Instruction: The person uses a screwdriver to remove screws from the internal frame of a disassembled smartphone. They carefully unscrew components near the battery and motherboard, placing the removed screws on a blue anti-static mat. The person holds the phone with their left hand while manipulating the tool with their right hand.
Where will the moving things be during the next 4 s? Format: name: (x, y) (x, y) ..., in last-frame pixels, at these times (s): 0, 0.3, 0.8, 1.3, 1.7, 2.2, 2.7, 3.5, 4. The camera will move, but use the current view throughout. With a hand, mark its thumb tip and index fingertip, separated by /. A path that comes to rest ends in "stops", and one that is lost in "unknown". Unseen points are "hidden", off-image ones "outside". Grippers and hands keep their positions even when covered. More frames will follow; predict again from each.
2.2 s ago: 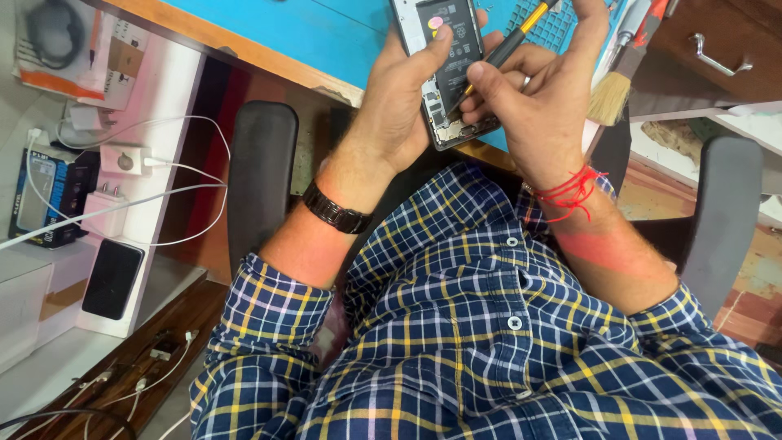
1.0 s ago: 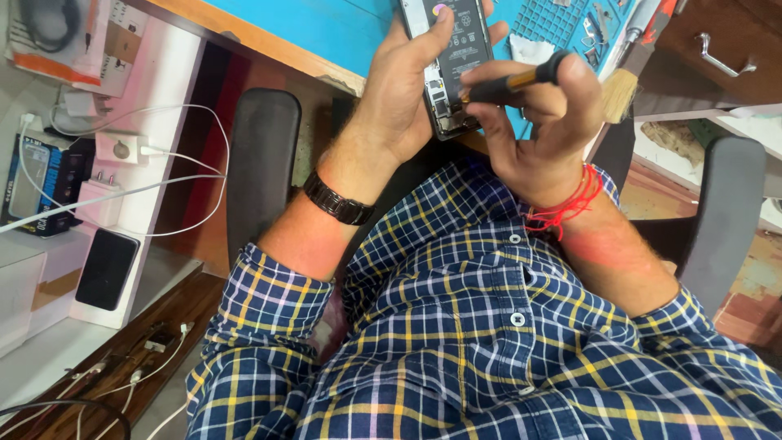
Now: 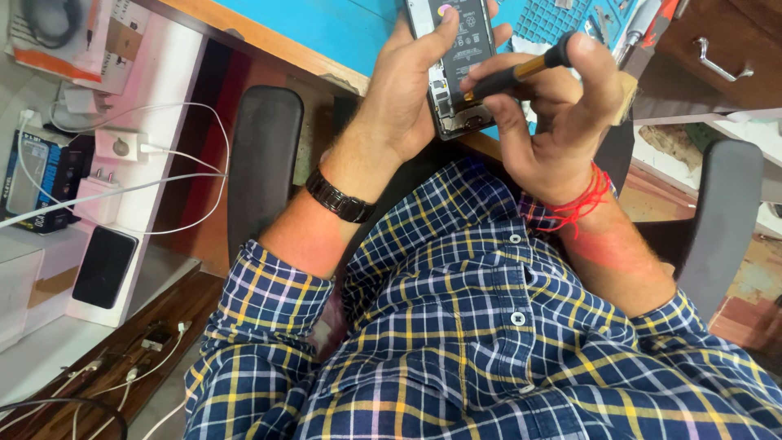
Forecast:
opened smartphone with exposed battery: (452, 44) (450, 45) (452, 44) (452, 44) (447, 44) (449, 45) (443, 40) (449, 46) (430, 29)
black and gold precision screwdriver: (516, 75) (509, 79) (511, 79) (513, 77) (515, 82) (514, 81) (513, 78) (506, 72) (611, 15)
left hand: (445, 9)/outside (441, 11)/outside (440, 11)/outside (440, 10)/outside (438, 12)/outside (437, 13)/outside (434, 7)/outside outside outside
right hand: (488, 93)/(571, 28) (481, 99)/(562, 49) (483, 103)/(573, 52) (483, 108)/(589, 53) (474, 108)/(588, 49) (473, 103)/(589, 42) (502, 96)/(581, 54) (447, 119)/(501, 55) (576, 45)/(576, 30)

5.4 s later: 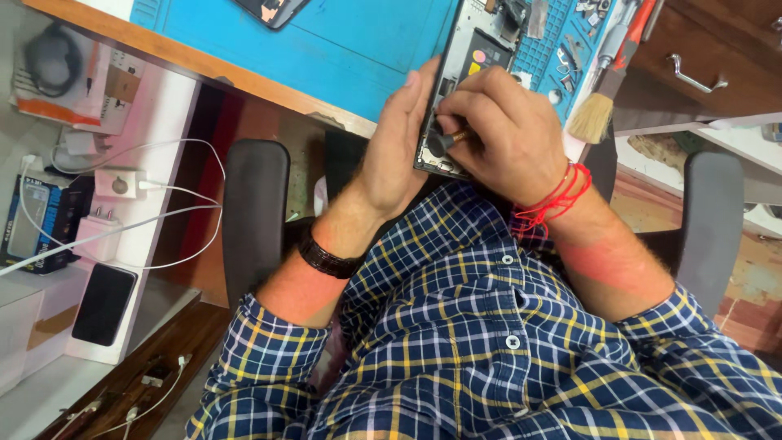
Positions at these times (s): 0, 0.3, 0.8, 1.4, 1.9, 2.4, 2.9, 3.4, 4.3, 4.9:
opened smartphone with exposed battery: (474, 71) (467, 70) (468, 75) (470, 74) (467, 73) (471, 75) (468, 90) stops
black and gold precision screwdriver: (452, 141) (443, 142) (441, 139) (442, 141) (436, 146) (446, 142) (542, 53) (513, 44) (510, 44) (521, 45)
left hand: (410, 76)/(465, 50) (407, 73)/(463, 49) (405, 73)/(469, 54) (401, 73)/(465, 59) (402, 72)/(464, 59) (404, 71)/(466, 59) (401, 66)/(484, 66) (403, 68)/(477, 65) stops
right hand: (443, 118)/(447, 104) (445, 125)/(441, 106) (443, 124)/(435, 102) (449, 130)/(440, 101) (446, 130)/(433, 102) (449, 124)/(439, 99) (504, 71)/(523, 34) (498, 60)/outside (493, 53)/outside (501, 54)/outside

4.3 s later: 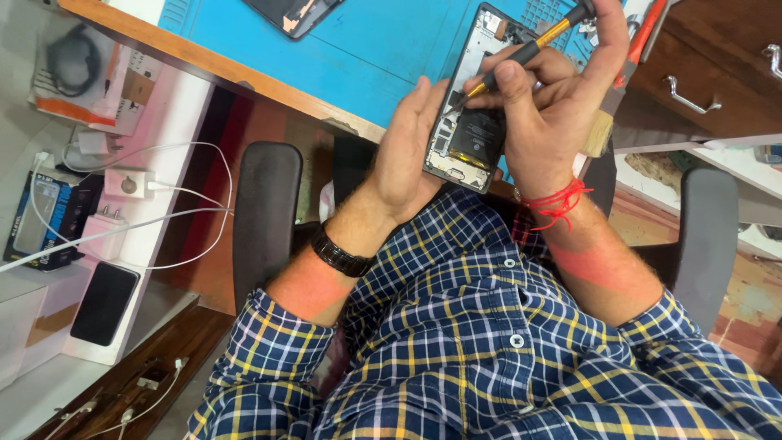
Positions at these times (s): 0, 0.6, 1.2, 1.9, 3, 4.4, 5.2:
black and gold precision screwdriver: (523, 55) (534, 56) (538, 65) (534, 54) (482, 93) (491, 86) (490, 84)
right hand: (506, 63)/(598, 10) (515, 64)/(602, 11) (515, 78)/(616, 27) (516, 71)/(610, 17) (464, 109)/(524, 56) (464, 109)/(526, 53) (471, 101)/(521, 48)

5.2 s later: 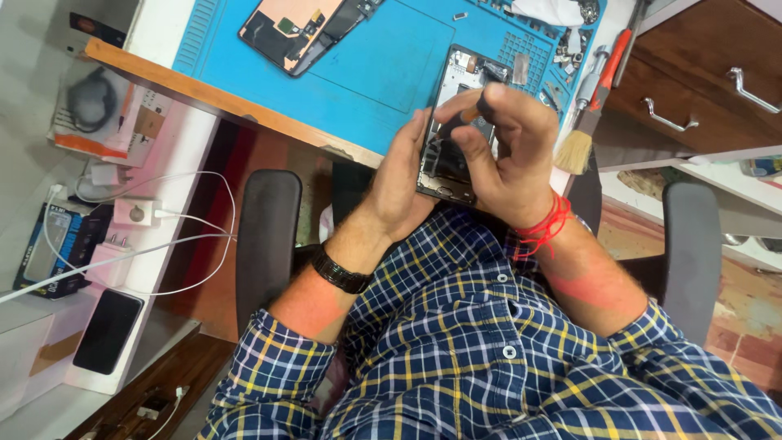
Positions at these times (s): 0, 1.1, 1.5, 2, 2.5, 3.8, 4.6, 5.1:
opened smartphone with exposed battery: (462, 122) (401, 73) (418, 84) (454, 107) (455, 108) stops
black and gold precision screwdriver: (467, 116) (486, 89) (475, 97) (523, 102) (485, 123) (479, 83) (466, 143) (454, 156)
left hand: (416, 112)/(465, 105) (351, 80)/(409, 73) (362, 89)/(420, 74) (403, 107)/(460, 98) (405, 115)/(449, 90) (411, 112)/(460, 104) (408, 114)/(450, 97) (411, 117)/(451, 98)
right hand: (452, 131)/(490, 86) (476, 94)/(470, 77) (466, 91)/(480, 84) (484, 114)/(488, 105) (458, 127)/(460, 115) (465, 82)/(461, 75) (458, 141)/(443, 125) (460, 149)/(441, 130)

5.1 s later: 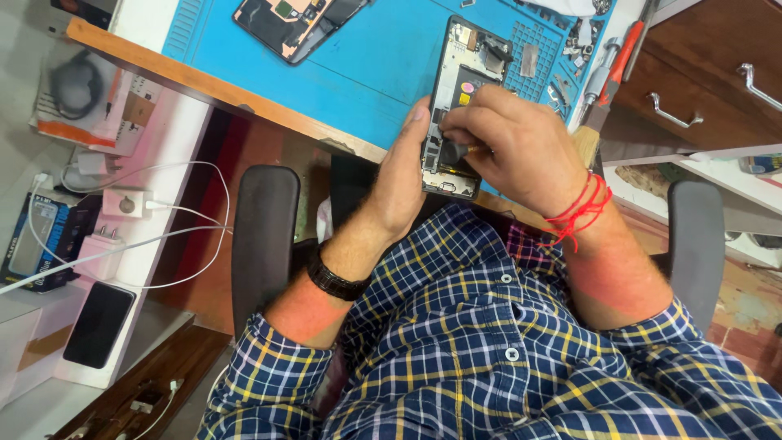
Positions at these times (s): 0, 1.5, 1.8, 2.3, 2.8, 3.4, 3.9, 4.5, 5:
opened smartphone with exposed battery: (467, 105) (476, 122) stops
black and gold precision screwdriver: (462, 150) (569, 77) (556, 78) (550, 83) (533, 92) stops
left hand: (417, 108)/(459, 89) (442, 127)/(473, 121) (441, 127)/(472, 112) (439, 127)/(474, 110) (441, 128)/(472, 111) (438, 127)/(468, 103) (436, 122)/(471, 104) (437, 125)/(469, 103) (440, 128)/(468, 107)
right hand: (468, 142)/(448, 123) (540, 94)/(641, 23) (525, 105)/(658, 34) (521, 98)/(657, 28) (499, 110)/(617, 59) (497, 110)/(611, 57) stops

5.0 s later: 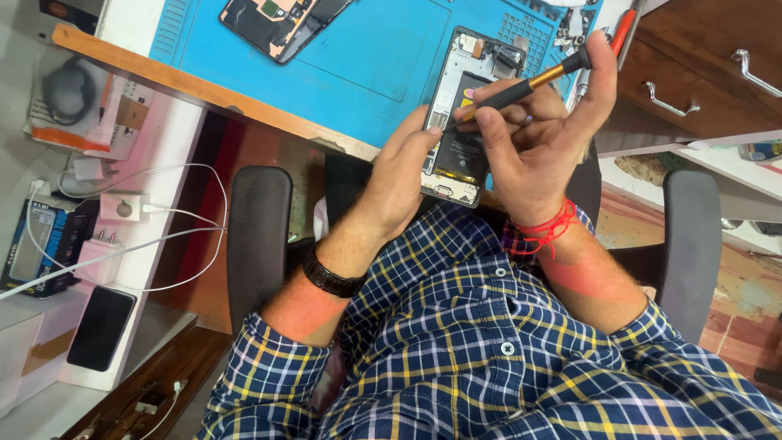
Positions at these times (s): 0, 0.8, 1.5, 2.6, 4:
black and gold precision screwdriver: (518, 90) (521, 91) (523, 90) (521, 93) (509, 111)
right hand: (484, 109)/(594, 56) (486, 112)/(601, 60) (491, 107)/(606, 53) (488, 110)/(597, 59) (480, 126)/(581, 68)

